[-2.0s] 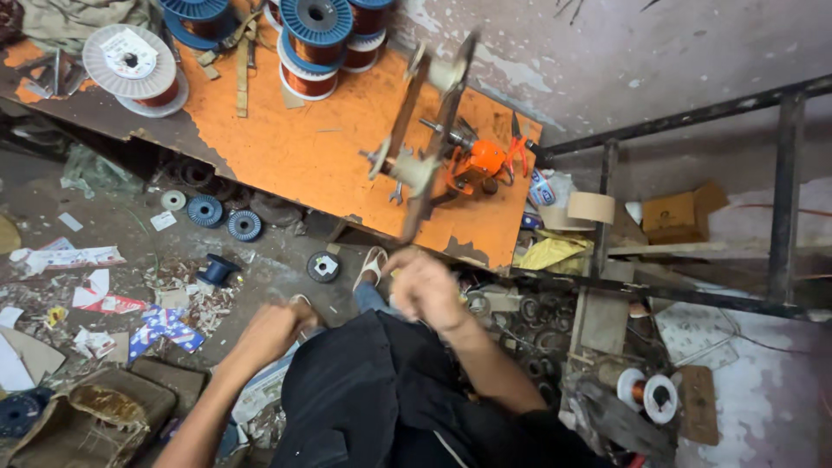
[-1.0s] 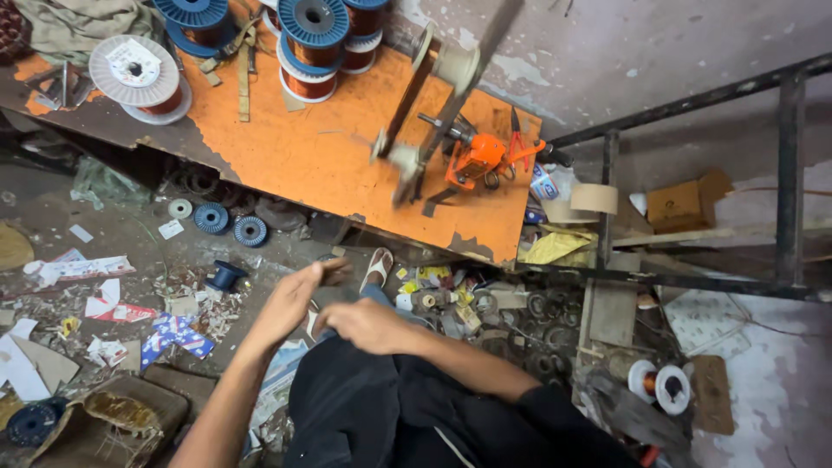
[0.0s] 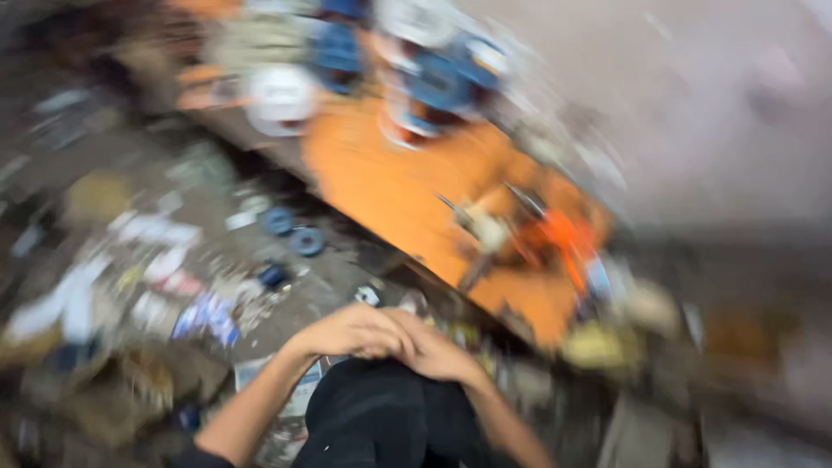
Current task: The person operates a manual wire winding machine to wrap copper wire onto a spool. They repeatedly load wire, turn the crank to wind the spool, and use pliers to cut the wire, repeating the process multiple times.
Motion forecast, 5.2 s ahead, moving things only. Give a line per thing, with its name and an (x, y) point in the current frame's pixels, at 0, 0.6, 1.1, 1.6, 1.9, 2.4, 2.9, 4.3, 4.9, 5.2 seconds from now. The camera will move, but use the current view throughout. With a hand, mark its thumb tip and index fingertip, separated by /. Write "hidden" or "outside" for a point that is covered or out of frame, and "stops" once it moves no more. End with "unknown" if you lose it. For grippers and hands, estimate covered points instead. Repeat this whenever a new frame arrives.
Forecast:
copper wire coil: hidden (451, 142) (476, 168) (443, 160) (454, 159) (475, 157) (490, 149) (475, 182) (473, 175) (480, 180)
left hand: (384, 333)/(395, 339) (353, 330)/(358, 325) (362, 329)/(376, 326) (345, 347)/(351, 348) (403, 288)/(418, 284) (398, 276)/(408, 277) (386, 282)/(398, 273) (390, 308)/(398, 300) (415, 303)/(423, 305) (386, 315)/(388, 313)
right hand: (394, 350)/(386, 323) (434, 288)/(422, 293) (462, 279)/(441, 265) (410, 316)/(394, 279) (383, 335)/(373, 334) (393, 317)/(387, 317) (378, 324)/(369, 320) (392, 346)/(380, 347) (394, 332)/(391, 322) (425, 314)/(415, 304)

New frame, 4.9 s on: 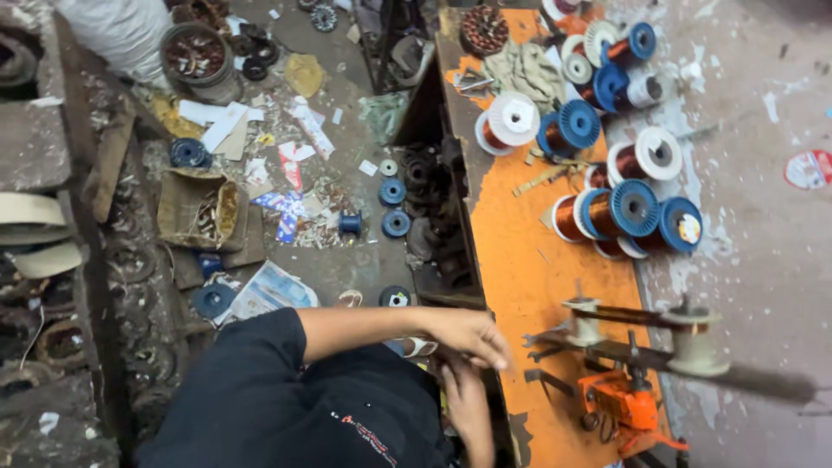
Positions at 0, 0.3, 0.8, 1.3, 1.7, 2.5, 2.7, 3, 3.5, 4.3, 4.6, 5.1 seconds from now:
orange hand-crank winding machine: (621, 400) (621, 400) (621, 400) (621, 400) (621, 400) (621, 400) (636, 422) (642, 442) (642, 442) (642, 442) (637, 435) (626, 429)
wooden winding arm with two cream bobbins: (643, 351) (643, 351) (643, 351) (643, 351) (643, 351) (643, 351) (643, 351) (643, 351) (643, 351) (643, 351) (637, 386) (679, 393)
copper wire coil: (630, 316) (633, 325) (640, 342) (651, 339) (635, 354) (610, 310) (596, 306) (594, 321) (625, 337) (629, 340) (592, 333) (636, 342)
left hand: (489, 365)/(490, 372) (456, 350)/(456, 350) (459, 353)/(467, 349) (454, 362)/(461, 367) (461, 368)/(471, 364) (390, 336)/(389, 335) (362, 303)/(359, 303) (334, 314)/(328, 314) (450, 358)/(450, 370) (431, 354)/(431, 365) (386, 334)/(381, 337) (349, 329)/(346, 333)
right hand: (450, 369)/(453, 359) (490, 381)/(487, 366) (441, 386)/(435, 375) (427, 392)/(418, 375) (421, 390)/(412, 373) (568, 467)/(575, 465) outside (443, 362)/(478, 340) (417, 346)/(421, 330) (529, 454)/(539, 459) (570, 438)/(597, 445) (581, 428)/(588, 445)

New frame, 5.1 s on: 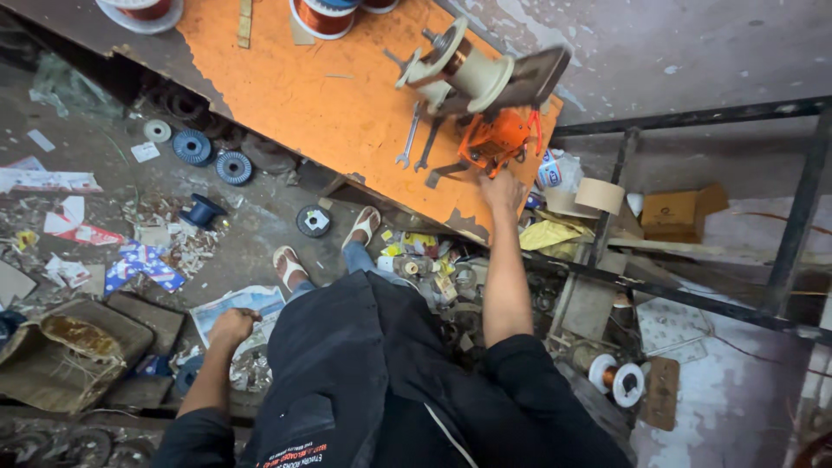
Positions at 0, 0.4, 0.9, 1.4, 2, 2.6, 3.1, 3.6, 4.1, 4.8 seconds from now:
wooden winding arm with two cream bobbins: (484, 81) (480, 84) (520, 77) (515, 35) outside (473, 13) (456, 46) (456, 55) (462, 73) (465, 91)
copper wire coil: (452, 61) (455, 69) (451, 67) (426, 74) (436, 51) (434, 47) (428, 62) (430, 47) (430, 52) (453, 14)
left hand: (262, 309)/(266, 312) (258, 286)/(235, 264) (470, 61)/(449, 27) (404, 85)/(394, 81) (430, 83)/(427, 88) (435, 80)/(429, 82) (396, 77)/(398, 76) outside outside (437, 58)/(435, 40)
right hand: (476, 169)/(492, 173) (485, 174)/(494, 168) (527, 105)/(524, 88) (451, 55)/(431, 43) (443, 60)/(437, 48) (443, 66)/(438, 53) (439, 69)/(433, 59) (439, 65)/(437, 53) (440, 68)/(435, 59) (448, 58)/(448, 15)

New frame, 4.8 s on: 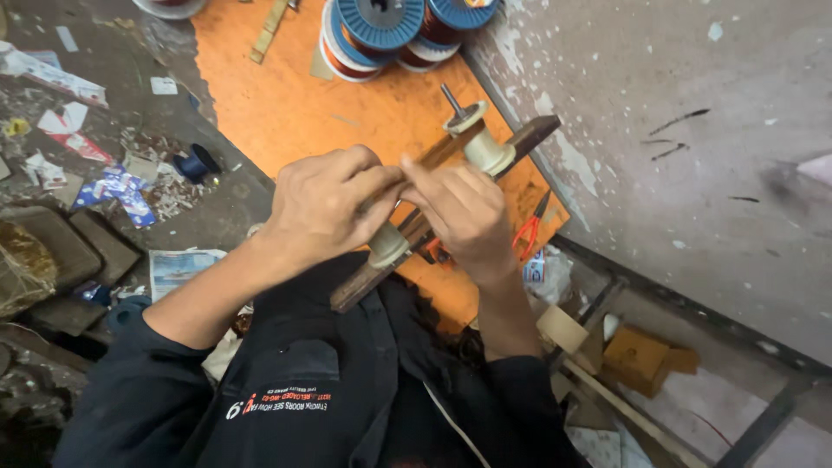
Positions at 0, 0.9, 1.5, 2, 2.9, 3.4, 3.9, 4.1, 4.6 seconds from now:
wooden winding arm with two cream bobbins: (442, 208) (442, 208) (435, 207) (451, 193) (480, 198) stops
copper wire coil: (429, 159) (421, 149) (421, 160) (441, 143) (463, 151) (449, 166) (440, 165) (445, 165) (450, 164)
left hand: (396, 194)/(398, 177) (431, 198)/(433, 187) (405, 189)/(391, 182) (421, 192)/(434, 176) (427, 189)/(452, 169) (442, 151)/(444, 140) (425, 172)/(418, 164) (426, 167)/(416, 162) (434, 180)/(428, 158)
right hand: (410, 196)/(418, 163) (449, 200)/(460, 175) (478, 148)/(480, 138) (451, 175)/(431, 157) (462, 177)/(455, 153) (458, 192)/(459, 185) (459, 188)/(464, 181) (460, 187)/(463, 180) (459, 186)/(461, 171)

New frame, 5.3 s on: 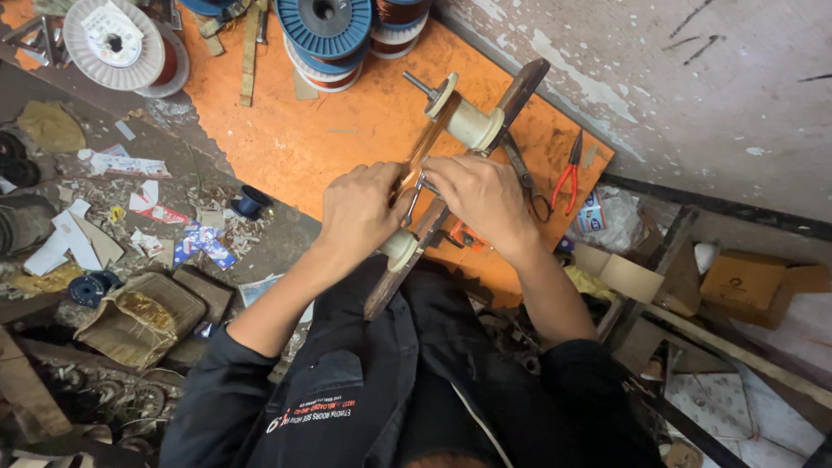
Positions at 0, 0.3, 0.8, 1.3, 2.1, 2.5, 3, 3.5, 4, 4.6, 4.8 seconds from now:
left hand: (411, 192)/(402, 174) (417, 187)/(403, 174) (407, 185)/(398, 172) (395, 158)/(383, 161) (399, 191)/(419, 169) (418, 167)/(426, 155) (391, 188)/(403, 177) (408, 168)/(416, 148) (411, 153)/(417, 136) (410, 143)/(408, 131) (404, 145)/(405, 121)
right hand: (429, 177)/(429, 165) (429, 175)/(431, 166) (427, 176)/(431, 165) (425, 179)/(420, 160) (437, 171)/(426, 156) (413, 193)/(411, 186) (427, 174)/(429, 158) (433, 163)/(436, 143) (410, 180)/(414, 170) (410, 173)/(417, 164) (453, 153)/(448, 146)

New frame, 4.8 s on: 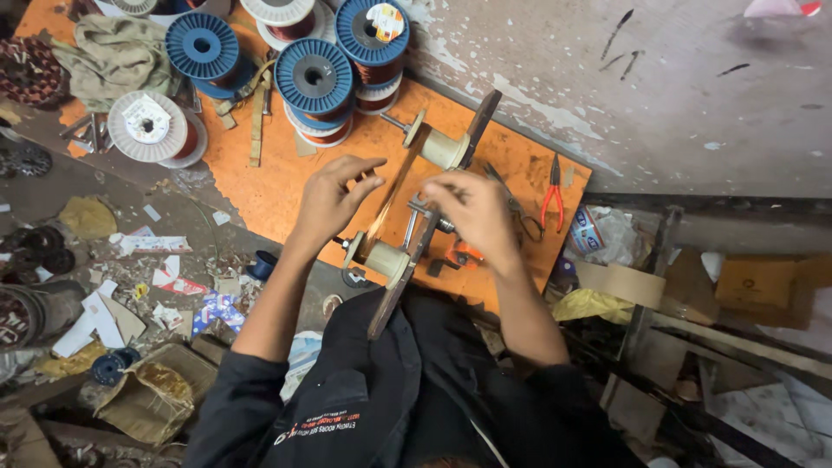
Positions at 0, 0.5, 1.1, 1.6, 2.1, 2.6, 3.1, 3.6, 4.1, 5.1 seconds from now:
orange hand-crank winding machine: (465, 251) (465, 251) (483, 262) (468, 271) (457, 281) (449, 290) (473, 261) (486, 245) (467, 259) (486, 240)
wooden winding arm with two cream bobbins: (432, 213) (432, 213) (432, 213) (408, 240) (404, 240) (399, 245) (415, 230) (437, 206) (413, 214) (439, 197)
copper wire coil: (393, 192) (384, 191) (397, 202) (390, 210) (395, 196) (402, 184) (413, 192) (410, 187) (407, 175) (416, 171)
left hand: (387, 188)/(387, 168) (308, 149)/(306, 145) (338, 318)/(351, 314) (328, 341)/(339, 336) (333, 336)/(342, 330) (348, 315)/(357, 309) (359, 296)/(369, 293) (358, 295)/(368, 292) (355, 299)/(364, 294) (358, 291)/(367, 286)
right hand: (431, 190)/(427, 185) (514, 210)/(507, 205) (499, 280)/(512, 265) (486, 277)/(505, 266) (481, 290)/(502, 286) (526, 273)/(535, 287) (590, 207)/(583, 227) (547, 186)/(549, 207) (521, 258)/(518, 274) (533, 199)/(535, 214)

